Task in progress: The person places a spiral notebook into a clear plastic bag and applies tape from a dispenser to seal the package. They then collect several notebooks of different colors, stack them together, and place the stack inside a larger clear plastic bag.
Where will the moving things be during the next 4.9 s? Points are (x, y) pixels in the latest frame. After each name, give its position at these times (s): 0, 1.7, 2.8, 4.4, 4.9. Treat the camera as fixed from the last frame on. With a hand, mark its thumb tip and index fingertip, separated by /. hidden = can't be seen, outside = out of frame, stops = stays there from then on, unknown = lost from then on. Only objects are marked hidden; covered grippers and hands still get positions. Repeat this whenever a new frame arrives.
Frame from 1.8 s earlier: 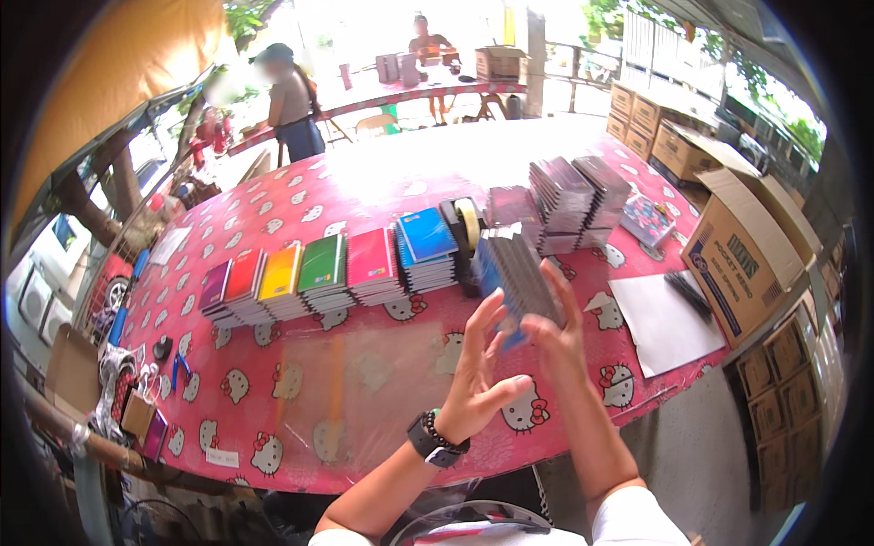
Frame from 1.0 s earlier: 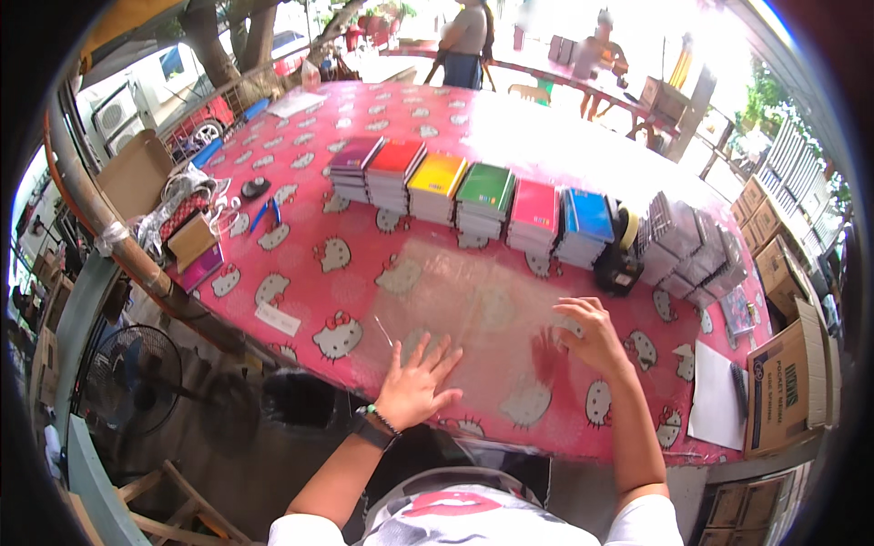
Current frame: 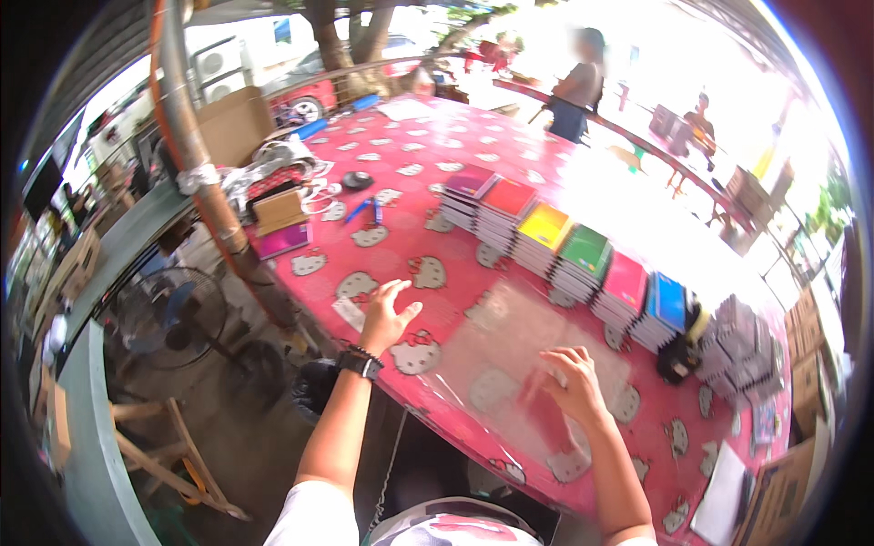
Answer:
left hand: (418, 306)/(408, 283) (395, 303)/(384, 292) (385, 307)/(376, 300) (465, 178)/(453, 166) (479, 192)/(471, 181)

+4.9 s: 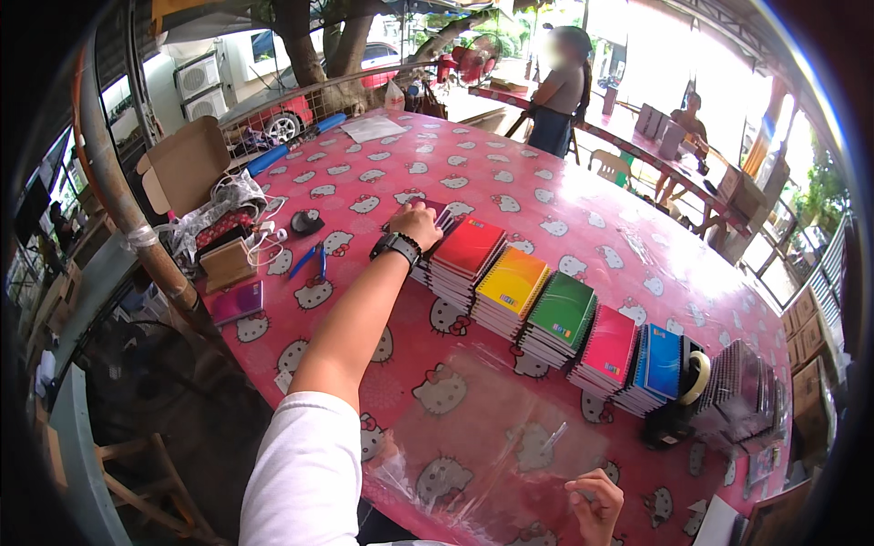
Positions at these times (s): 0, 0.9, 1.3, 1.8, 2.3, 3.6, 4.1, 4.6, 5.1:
purple spiral notebook: (429, 212) (419, 253) (453, 440) (512, 444) (494, 451) hidden hidden hidden hidden
red spiral notebook: (468, 246) (468, 246) (468, 246) (468, 246) (468, 246) (509, 441) (511, 407) (502, 403) (508, 399)
yellow spiral notebook: (513, 280) (513, 280) (513, 280) (513, 280) (513, 280) (515, 283) (534, 436) (506, 443) (498, 442)
left hand: (439, 231)/(430, 218) (356, 239)/(360, 226) (416, 416)/(422, 409) (500, 424)/(495, 407) (502, 435)/(507, 403) (504, 442)/(501, 400) (488, 391)/(496, 402) (497, 424)/(492, 400) (496, 425)/(494, 394)
right hand: (574, 491)/(576, 484) (551, 491)/(556, 479) (508, 496)/(506, 457) (557, 454)/(560, 434) (438, 269)/(441, 252) (528, 290)/(525, 282) (501, 472)/(495, 464) (546, 357)/(557, 345) (586, 285)/(604, 285)

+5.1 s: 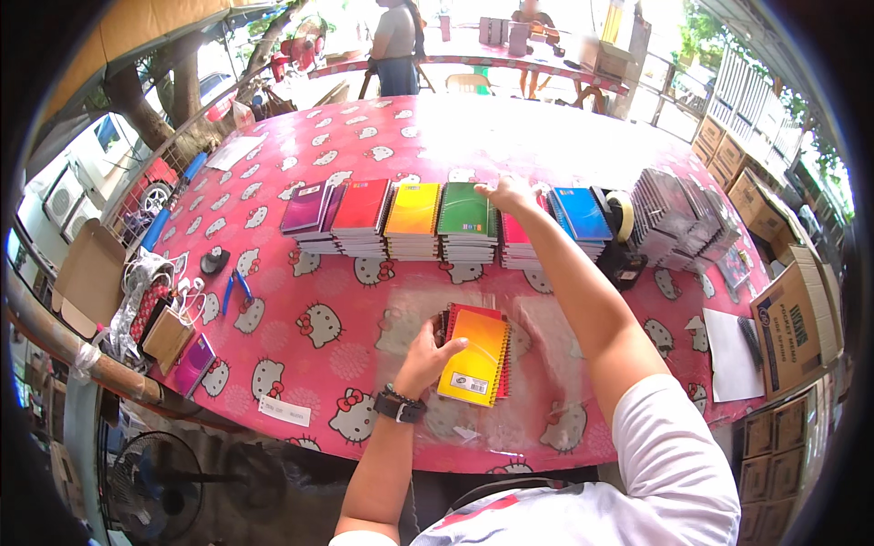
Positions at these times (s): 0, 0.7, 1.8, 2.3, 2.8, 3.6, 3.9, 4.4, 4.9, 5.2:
red spiral notebook: (460, 315) (448, 332) (452, 309) (440, 313) (446, 309) hidden hidden hidden hidden hidden
yellow spiral notebook: (474, 356) (475, 361) (507, 384) hidden hidden hidden hidden hidden hidden hidden
green spiral notebook: (464, 209) (464, 250) (485, 340) (478, 381) (483, 374) hidden hidden hidden hidden hidden
pink spiral notebook: (516, 227) (516, 227) (523, 202) (472, 326) (477, 324) hidden hidden hidden hidden hidden
blue spiral notebook: hidden hidden hidden hidden (576, 204) hidden hidden hidden hidden (509, 390)
blue spiral notebook: (582, 213) (582, 213) (582, 213) (582, 213) (574, 200) (513, 367) (518, 382) (518, 397) (521, 390) (645, 279)
left hand: (462, 341)/(446, 318) (445, 331)/(441, 328) (461, 326)/(441, 315) (447, 333)/(437, 319) (455, 331)/(441, 318) (484, 380)/(452, 310) (509, 389)/(462, 327) (502, 407)/(477, 354) (506, 409)/(475, 357) (508, 399)/(483, 352)
right hand: (477, 186)/(494, 179) (474, 266)/(482, 245) (525, 189)/(531, 152) (519, 294)/(512, 278) (585, 196)/(586, 192) (505, 374)/(539, 286) (512, 391)/(512, 318) (511, 411)/(520, 338) (532, 395)/(533, 369) (656, 285)/(651, 275)

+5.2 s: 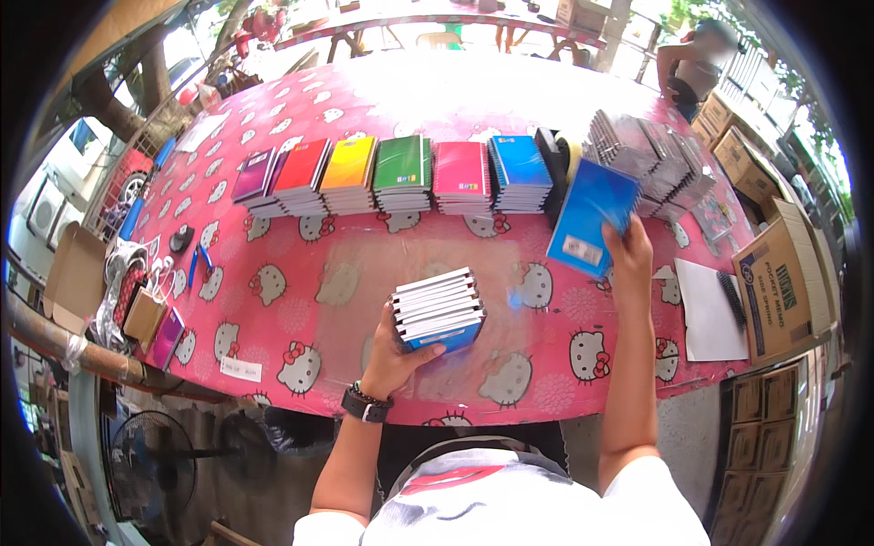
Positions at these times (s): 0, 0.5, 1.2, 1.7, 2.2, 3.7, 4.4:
blue spiral notebook: (445, 337) (446, 341) (380, 347) (405, 361) hidden (420, 307) (419, 307)
blue spiral notebook: (593, 218) (515, 159) stops
left hand: (444, 347)/(417, 298) (441, 350)/(417, 302) (372, 338)/(355, 306) (412, 370)/(377, 319) (456, 362)/(415, 311) (423, 296)/(420, 307) (405, 360)/(381, 316)
right hand: (608, 225)/(603, 215) (500, 137)/(520, 132) (452, 362)/(454, 292) (479, 375)/(472, 285) (467, 356)/(464, 295) (513, 304)/(518, 301) (454, 353)/(432, 331)

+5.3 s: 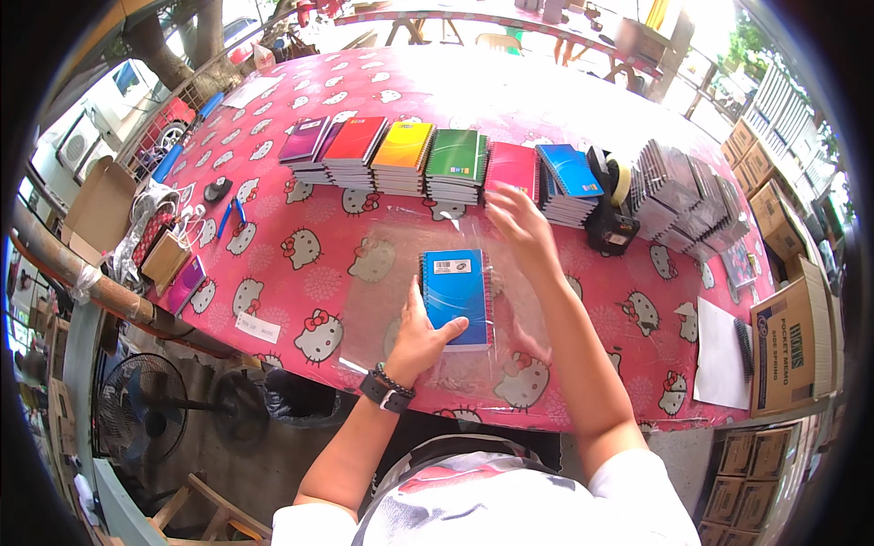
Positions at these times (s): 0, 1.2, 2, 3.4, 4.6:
left hand: (464, 321)/(416, 277) (424, 300)/(392, 263) (427, 318)/(419, 263) (435, 312)/(439, 286) (467, 324)/(470, 271)
right hand: (492, 206)/(496, 184) (463, 314)/(467, 269) (447, 282)/(457, 283) (474, 318)/(462, 296) (586, 224)/(611, 204)

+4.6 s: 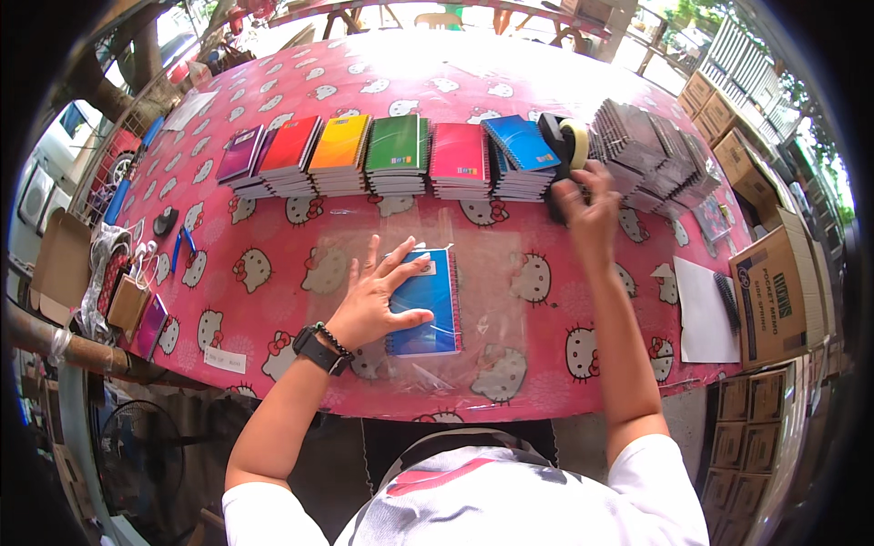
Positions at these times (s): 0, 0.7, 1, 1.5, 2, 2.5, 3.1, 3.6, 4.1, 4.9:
clear plastic wrapping sheet: (421, 300) (424, 302) (426, 302) (433, 294) (436, 266) (431, 299) (432, 303) (429, 296) (428, 303) (433, 321)
purple spiral notebook: hidden hidden hidden hidden (440, 295) (438, 332) (439, 338) (437, 327) (437, 340) (438, 371)
right hand: (548, 198)/(574, 174) (606, 222)/(614, 219) (457, 238)/(466, 231) (488, 306)/(499, 285) (443, 296)/(452, 231) (448, 296)/(445, 257) (470, 320)/(467, 251) (459, 278)/(468, 267) (484, 297)/(483, 238) (460, 294)/(457, 279)

